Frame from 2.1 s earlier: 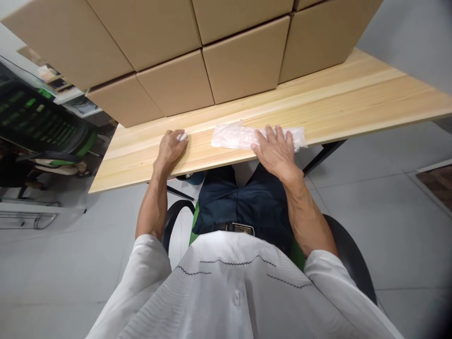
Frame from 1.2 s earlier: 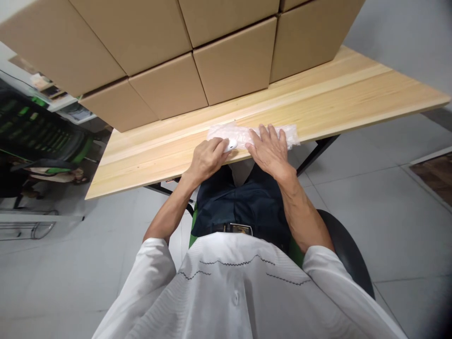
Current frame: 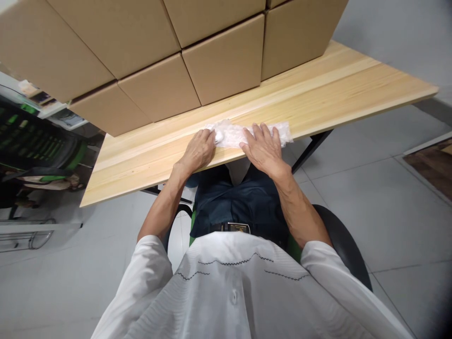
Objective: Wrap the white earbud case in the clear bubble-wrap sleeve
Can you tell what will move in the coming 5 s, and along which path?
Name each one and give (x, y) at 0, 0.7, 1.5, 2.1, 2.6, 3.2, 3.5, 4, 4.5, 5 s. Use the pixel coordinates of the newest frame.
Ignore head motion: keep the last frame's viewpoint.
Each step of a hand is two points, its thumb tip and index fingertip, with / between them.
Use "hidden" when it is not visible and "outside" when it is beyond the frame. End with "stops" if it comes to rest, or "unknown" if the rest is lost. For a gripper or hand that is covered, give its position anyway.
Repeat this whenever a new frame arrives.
clear bubble-wrap sleeve: (246, 135) (247, 136) (250, 136) (249, 139) stops
left hand: (212, 144)/(216, 138) (212, 141)/(214, 141) (209, 137)/(214, 134) (206, 131)/(204, 119) (214, 135)/(213, 129) (209, 134)/(213, 134) (209, 137)/(213, 136) (210, 139)/(214, 137) (209, 141)/(214, 135) (208, 145)/(216, 135)
right hand: (242, 143)/(243, 128) (239, 143)/(240, 128) (216, 135)/(223, 130) (214, 136)/(225, 128) (219, 135)/(221, 128) (223, 130)/(224, 134) (222, 129)/(225, 133) (221, 137)/(221, 139) (221, 139)/(222, 141) (221, 143)/(223, 144)

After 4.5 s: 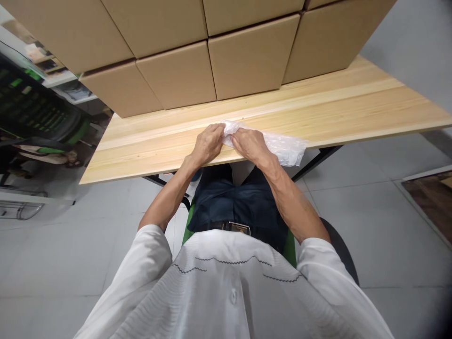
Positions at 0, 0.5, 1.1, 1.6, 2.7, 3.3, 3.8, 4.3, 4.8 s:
clear bubble-wrap sleeve: (265, 144) (264, 143) (266, 145) (263, 143) (260, 142) (262, 145) (261, 147) (269, 143) (274, 137)
left hand: (220, 137)/(226, 132) (219, 141)/(228, 132) (221, 143)/(227, 142) (221, 134)/(223, 130) unknown
right hand: (234, 137)/(233, 139) (233, 140)/(234, 142) (240, 134)/(232, 130) (231, 143)/(231, 146) (230, 143)/(227, 141) (220, 150)/(226, 143) (220, 154)/(223, 150) (252, 140)/(243, 132) (247, 128)/(248, 132)

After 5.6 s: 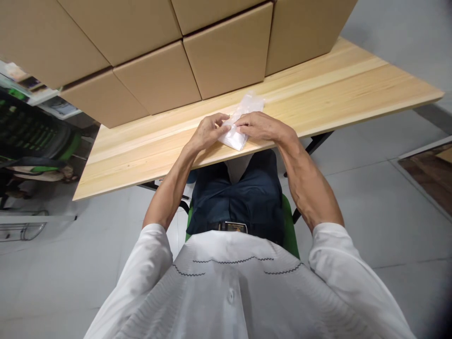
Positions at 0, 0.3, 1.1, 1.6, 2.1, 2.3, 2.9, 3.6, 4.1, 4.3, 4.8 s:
left hand: (230, 128)/(229, 122) (228, 129)/(226, 129) (225, 128)/(224, 123) (230, 148)/(236, 137) (231, 141)/(235, 131) (234, 139)/(235, 130) (236, 121)/(230, 125) (234, 117)/(228, 121) (228, 128)/(230, 118) (231, 145)/(231, 122) (224, 140)/(231, 125)
right hand: (238, 131)/(239, 137) (237, 128)/(235, 132) (236, 129)/(233, 134) (237, 128)/(231, 129) (244, 146)/(232, 135) (242, 143)/(237, 137) (242, 136)/(245, 139) (238, 129)/(233, 123) (237, 127)/(236, 133) (237, 126)/(236, 134) (237, 122)/(235, 131)

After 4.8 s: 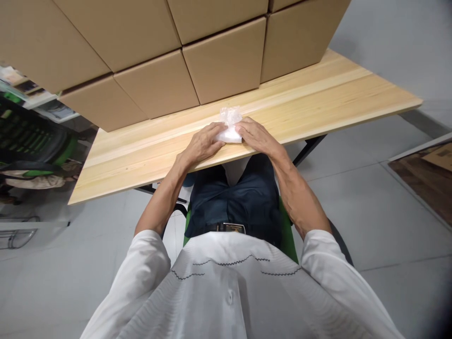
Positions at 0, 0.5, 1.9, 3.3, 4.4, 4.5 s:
clear bubble-wrap sleeve: (230, 127) (229, 129) (227, 126) (226, 123) (222, 122) (222, 123)
left hand: (222, 144)/(228, 129) (226, 141)/(226, 127) (221, 114)/(219, 117) (217, 115)/(214, 125) (216, 135)/(220, 123) (216, 135)/(219, 125)
right hand: (234, 126)/(232, 135) (231, 141)/(226, 130) (221, 113)/(228, 125) unknown

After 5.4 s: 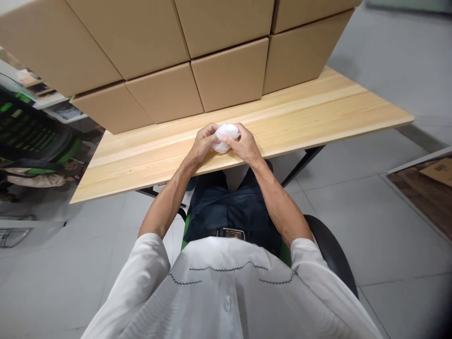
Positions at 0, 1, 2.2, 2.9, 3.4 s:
left hand: (219, 140)/(219, 134) (216, 120)/(213, 131) (219, 124)/(213, 126) (212, 115)/(217, 121) (220, 121)/(222, 129)
right hand: (221, 138)/(225, 130) (209, 138)/(216, 132) (207, 139)/(212, 127) (210, 132)/(208, 124) (219, 119)/(215, 128)

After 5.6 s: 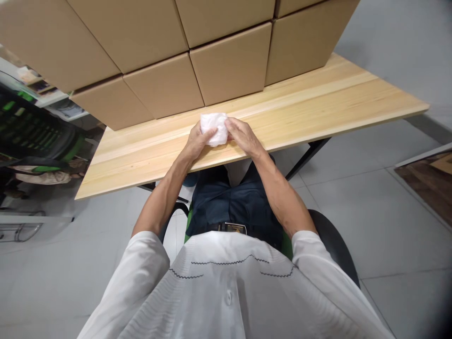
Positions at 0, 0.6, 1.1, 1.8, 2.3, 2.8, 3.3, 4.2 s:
clear bubble-wrap sleeve: (215, 129) (212, 129) (216, 133) (211, 134) (217, 131) (221, 126) (217, 128) (196, 132)
left hand: (218, 128)/(215, 122) (211, 117)/(212, 122) (212, 115)/(211, 123) (196, 105)/(208, 117) (205, 109)/(212, 122) (209, 114)/(205, 119) (213, 121)/(211, 119) (186, 117)/(190, 118)

